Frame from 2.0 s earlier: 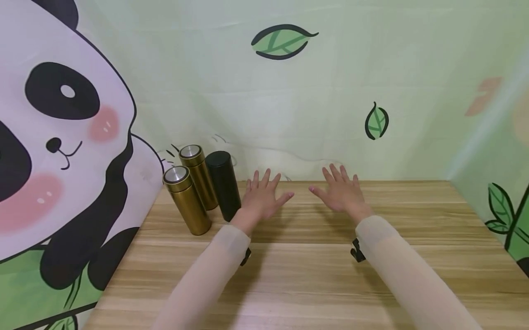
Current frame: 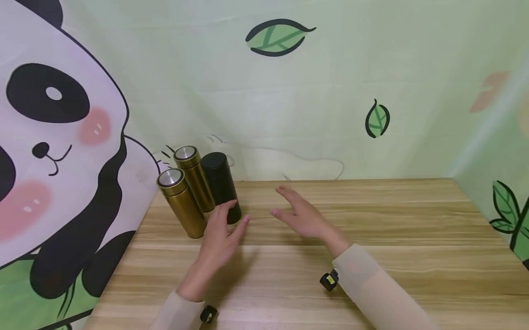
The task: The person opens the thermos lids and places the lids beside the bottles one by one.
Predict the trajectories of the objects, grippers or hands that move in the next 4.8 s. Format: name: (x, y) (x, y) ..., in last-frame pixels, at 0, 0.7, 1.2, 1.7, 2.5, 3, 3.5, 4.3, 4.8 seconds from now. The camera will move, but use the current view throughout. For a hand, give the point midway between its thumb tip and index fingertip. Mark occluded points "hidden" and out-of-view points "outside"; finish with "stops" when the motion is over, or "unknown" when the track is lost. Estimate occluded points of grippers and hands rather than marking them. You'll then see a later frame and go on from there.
black thermos: (221, 188) (221, 188) (221, 188) (221, 188) (221, 189) (221, 189) (225, 188) (237, 191) (245, 192)
left hand: (242, 205) (223, 203) (220, 195) (219, 189) (221, 186) (221, 186) (225, 186) (238, 189) (245, 190)
right hand: (271, 196) (256, 197) (244, 195) (238, 192) (234, 194) (234, 194) (238, 193) (245, 193) (253, 194)

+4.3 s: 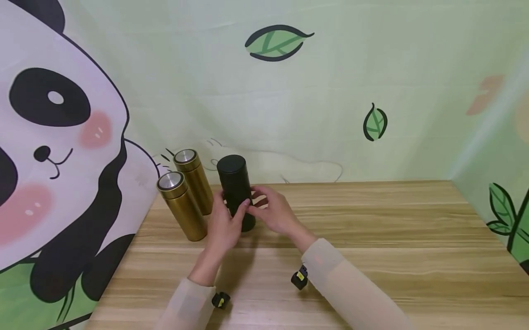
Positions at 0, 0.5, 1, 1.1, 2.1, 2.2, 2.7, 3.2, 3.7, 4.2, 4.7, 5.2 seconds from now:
black thermos: (236, 193) (244, 194) (255, 195) (256, 195) (279, 199) (281, 200) (293, 205) (303, 211) stops
left hand: (238, 192) (244, 193) (255, 194) (256, 194) (276, 198) (278, 199) (288, 203) (297, 207) (300, 209) (299, 209) (302, 210) (305, 210)
right hand: (245, 195) (253, 197) (262, 198) (264, 198) (283, 202) (285, 202) (295, 206) (303, 212) (306, 214) stops

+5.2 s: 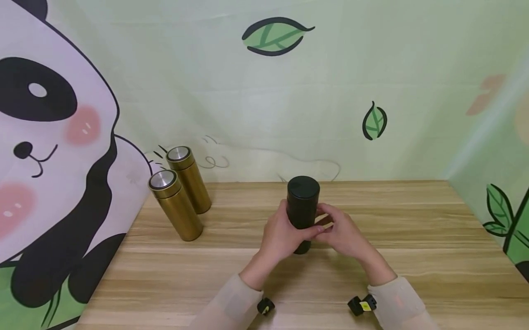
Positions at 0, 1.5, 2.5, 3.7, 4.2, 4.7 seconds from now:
right hand: (301, 217) (299, 199) (289, 194) stops

